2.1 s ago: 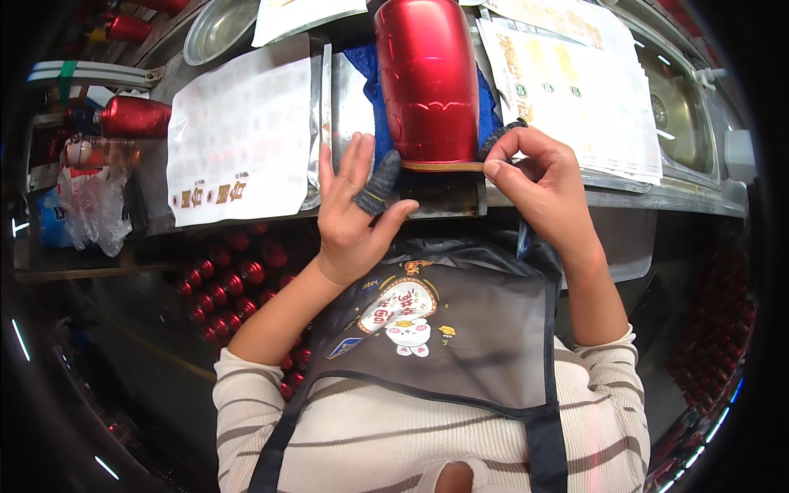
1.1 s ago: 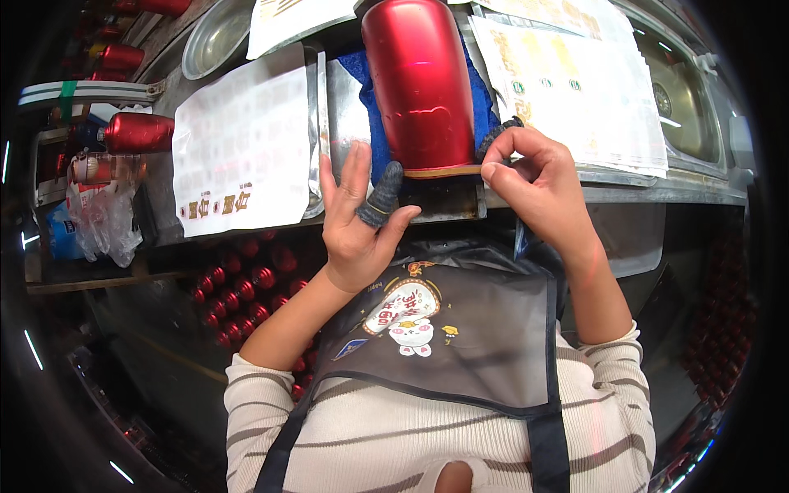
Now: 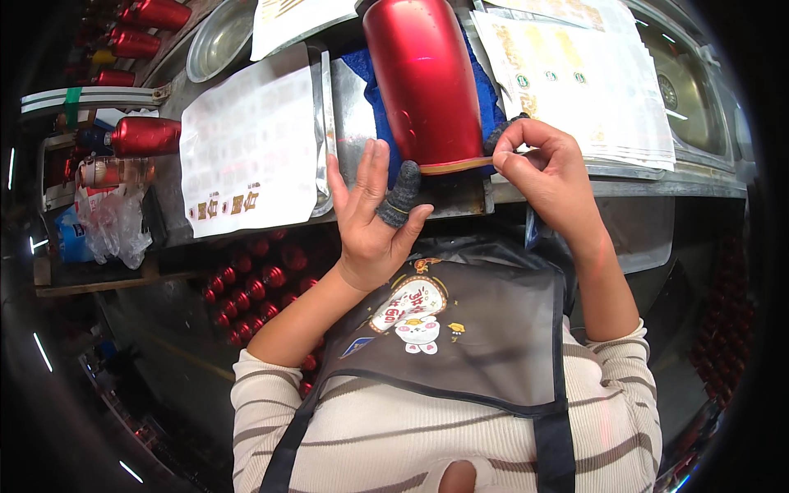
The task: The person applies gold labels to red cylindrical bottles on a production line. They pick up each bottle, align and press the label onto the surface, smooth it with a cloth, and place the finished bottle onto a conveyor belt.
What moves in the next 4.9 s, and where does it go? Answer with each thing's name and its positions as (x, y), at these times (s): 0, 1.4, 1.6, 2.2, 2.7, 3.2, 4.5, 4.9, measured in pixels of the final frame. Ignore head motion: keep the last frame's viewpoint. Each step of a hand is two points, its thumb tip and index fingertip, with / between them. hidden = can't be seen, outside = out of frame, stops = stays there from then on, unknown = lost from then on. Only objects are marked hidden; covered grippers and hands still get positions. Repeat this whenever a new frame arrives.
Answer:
thin gold strip decal: (454, 165) (441, 168) (450, 169) (452, 163) (448, 160) (442, 165) stops
dark blue squeegee card: (531, 227) (499, 245) (499, 242) (498, 233) (497, 226) hidden hidden hidden
left hand: (424, 207)/(413, 170) (443, 185)/(408, 126) (430, 212)/(408, 171) (429, 204)/(420, 171) (450, 193)/(464, 165) (453, 180)/(410, 120) (456, 161)/(435, 142) (462, 165)/(437, 141)
right hand: (497, 160)/(500, 161) (483, 174)/(489, 140) (440, 166)/(488, 112) (446, 162)/(479, 112) (498, 156)/(492, 126) (495, 203)/(491, 176) (491, 204)/(484, 177) (490, 204)/(484, 179)

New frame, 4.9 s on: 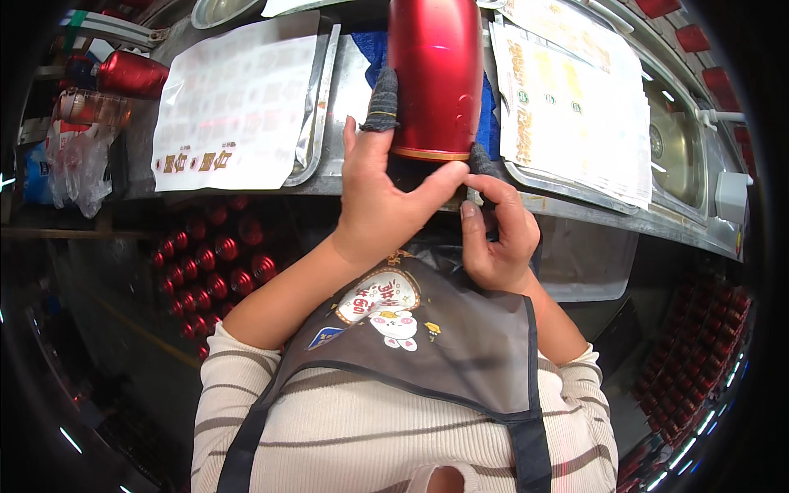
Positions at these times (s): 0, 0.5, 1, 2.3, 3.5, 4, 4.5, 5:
dark blue squeegee card: hidden hidden (461, 260) (458, 267) (458, 241) stops
left hand: (453, 160)/(433, 131) (459, 161)/(432, 118) (430, 168)/(402, 87) (435, 166)/(400, 91) (433, 162)/(400, 90) (432, 163)/(403, 95) (426, 155)/(400, 90) (420, 154)/(400, 92)
right hand: (470, 204)/(471, 178) (473, 203)/(475, 180) (466, 186)/(465, 155) (460, 195)/(462, 160) (455, 167)/(466, 158) (455, 164)/(462, 162) (445, 163)/(470, 151) (455, 159)/(470, 152)

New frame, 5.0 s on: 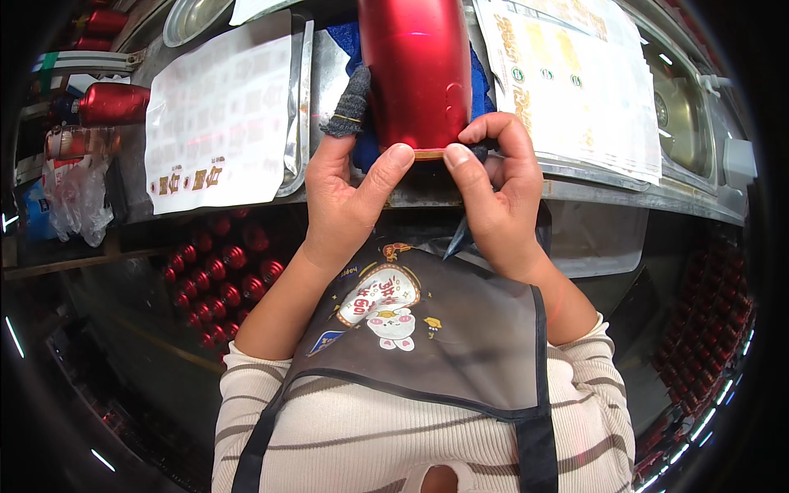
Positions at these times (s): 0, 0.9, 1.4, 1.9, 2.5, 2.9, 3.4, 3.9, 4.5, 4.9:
red metallic bottle: (417, 68) (421, 62) (423, 54) (418, 44) (424, 51) (416, 34) (427, 53) (410, 68) (397, 81) (416, 73)
thin gold strip decal: (428, 154) (419, 153) (428, 151) hidden hidden hidden (439, 145) (417, 165) (412, 177) (424, 172)
square gold four-character label: hidden hidden hidden hidden hidden hidden hidden (625, 35) (584, 12) (576, 4)
dark blue squeegee card: (457, 237) (472, 224) hidden hidden (503, 171) (504, 170) (567, 153) (597, 146) (599, 47) (605, 35)
left hand: (409, 151)/(381, 86) (417, 163)/(394, 101) (431, 152)/(407, 88) (402, 165)/(379, 134) (453, 160)/(446, 135) (465, 129)/(454, 134) (449, 156)/(431, 88) (424, 174)/(359, 76) (417, 184)/(345, 92) (431, 179)/(352, 82)
right hand: (448, 152)/(464, 142) (449, 196)/(434, 179) (468, 196)/(441, 176) (422, 173)/(397, 155) (471, 171)/(477, 138) (484, 169)/(487, 135) (546, 140)/(546, 123) (571, 99)/(567, 65) (577, 11)/outside outside

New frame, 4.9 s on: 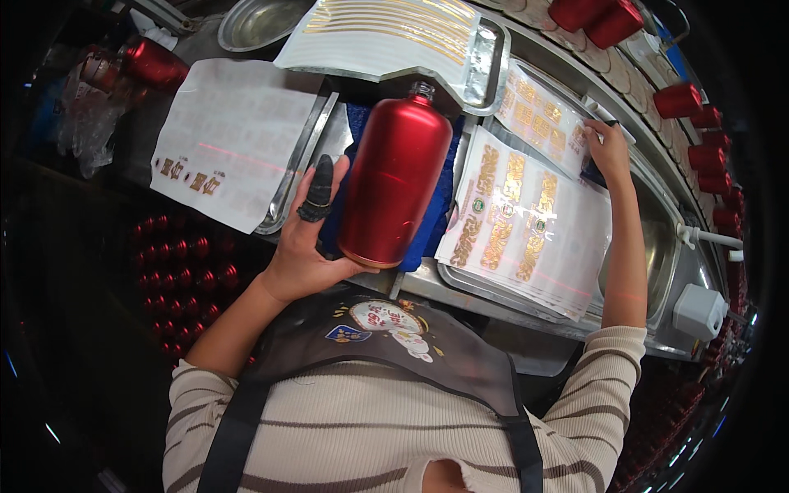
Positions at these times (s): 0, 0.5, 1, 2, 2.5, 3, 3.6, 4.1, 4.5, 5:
red metallic bottle: (394, 179) (400, 179) (407, 179) stops
square gold four-character label: (578, 139) (579, 124) (414, 202) (387, 152) (389, 157) (391, 161) (388, 162) stops
dark blue squeegee card: (594, 173) (591, 158) (506, 287) (449, 207) (427, 246) (429, 251) (421, 249) (422, 248) (419, 250) (476, 230)
left hand: (374, 266)/(342, 169) (381, 255)/(375, 177) (384, 256)/(382, 182) (388, 175)/(380, 143) (387, 181)/(383, 134) (387, 171)/(385, 142) (386, 170)/(386, 139) (385, 169)/(385, 136) (385, 170)/(385, 132) (374, 175)/(380, 139)
right hand: (586, 130)/(588, 122) (590, 118)/(595, 118) (460, 207)/(477, 192) (432, 127)/(452, 130) (410, 176)/(454, 166) (423, 181)/(455, 164) (417, 173)/(455, 162) (425, 172)/(454, 163) (417, 174)/(453, 165) (496, 164)/(483, 169)

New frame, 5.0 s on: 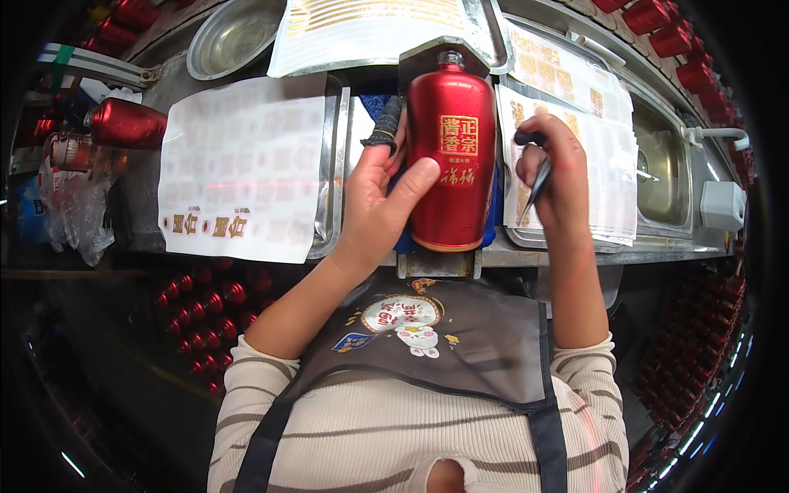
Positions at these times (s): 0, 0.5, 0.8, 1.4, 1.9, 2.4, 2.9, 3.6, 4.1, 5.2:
square gold four-character label: (459, 147) (457, 144) (456, 145) (454, 147) (427, 142) hidden hidden hidden hidden hidden
gold two-character label with emblem: (226, 226) (226, 226) (226, 226) (226, 226) (226, 226) (226, 226) (226, 226) (240, 163) (222, 126) hidden
dark blue squeegee card: (535, 187) (514, 64) (446, 156) (531, 84) (544, 174) (503, 226) (541, 207) (532, 216) (535, 217) (525, 230)
left hand: (434, 160)/(418, 121) (449, 176)/(420, 118) (402, 157)/(420, 122) (411, 176)/(404, 124) (468, 253)/(415, 135) (476, 248)/(473, 153) (223, 210)/(197, 195) (238, 136)/(194, 121) (210, 118)/(178, 126) (190, 120)/(184, 127)
right hand: (536, 119)/(524, 126) (484, 83)/(488, 64) (443, 180)/(448, 169) (478, 154)/(480, 142) (555, 159)/(553, 153) (493, 183)/(499, 159) (530, 175)/(526, 155) (516, 177)/(514, 156) (524, 180)/(524, 157) (511, 201)/(521, 142)

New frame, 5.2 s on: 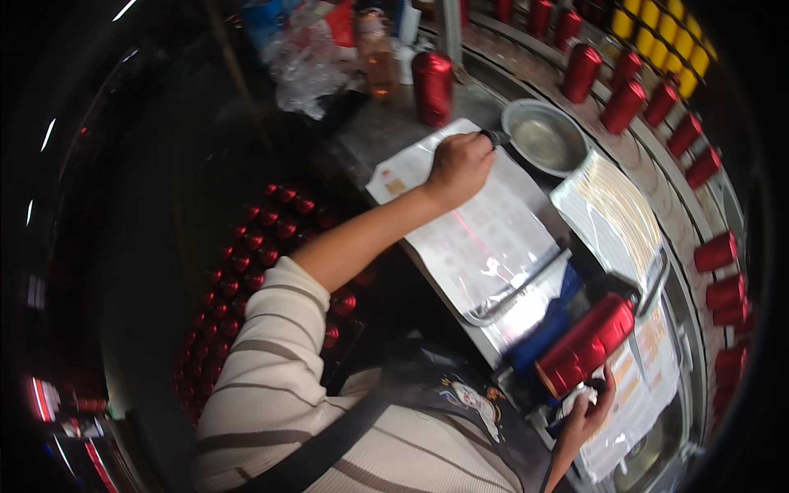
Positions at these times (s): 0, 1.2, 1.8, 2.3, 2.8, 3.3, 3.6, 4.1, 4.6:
thin gold strip decal: (547, 381) (549, 384) (549, 383) (549, 383) (561, 385) (563, 385) (564, 384) (561, 383) (557, 385)
dark blue squeegee card: (565, 417) (563, 397) (560, 395) (558, 395) (574, 393) (576, 392) (575, 392) (575, 394) (579, 378)
left hand: (493, 156)/(485, 154) (625, 319)/(628, 308) (626, 316)/(628, 307) (625, 309)/(635, 297) (582, 356)/(585, 313) (581, 357)/(590, 309) (587, 355)/(589, 312) (581, 353)/(588, 305) (599, 332)/(599, 285)
right hand: (577, 394)/(608, 368) (588, 359)/(607, 344) (583, 357)/(607, 344) (588, 359)/(605, 344) (585, 359)/(615, 330) (590, 355)/(621, 324) (590, 351)/(623, 321) (598, 353)/(630, 324) (607, 338)/(622, 329)

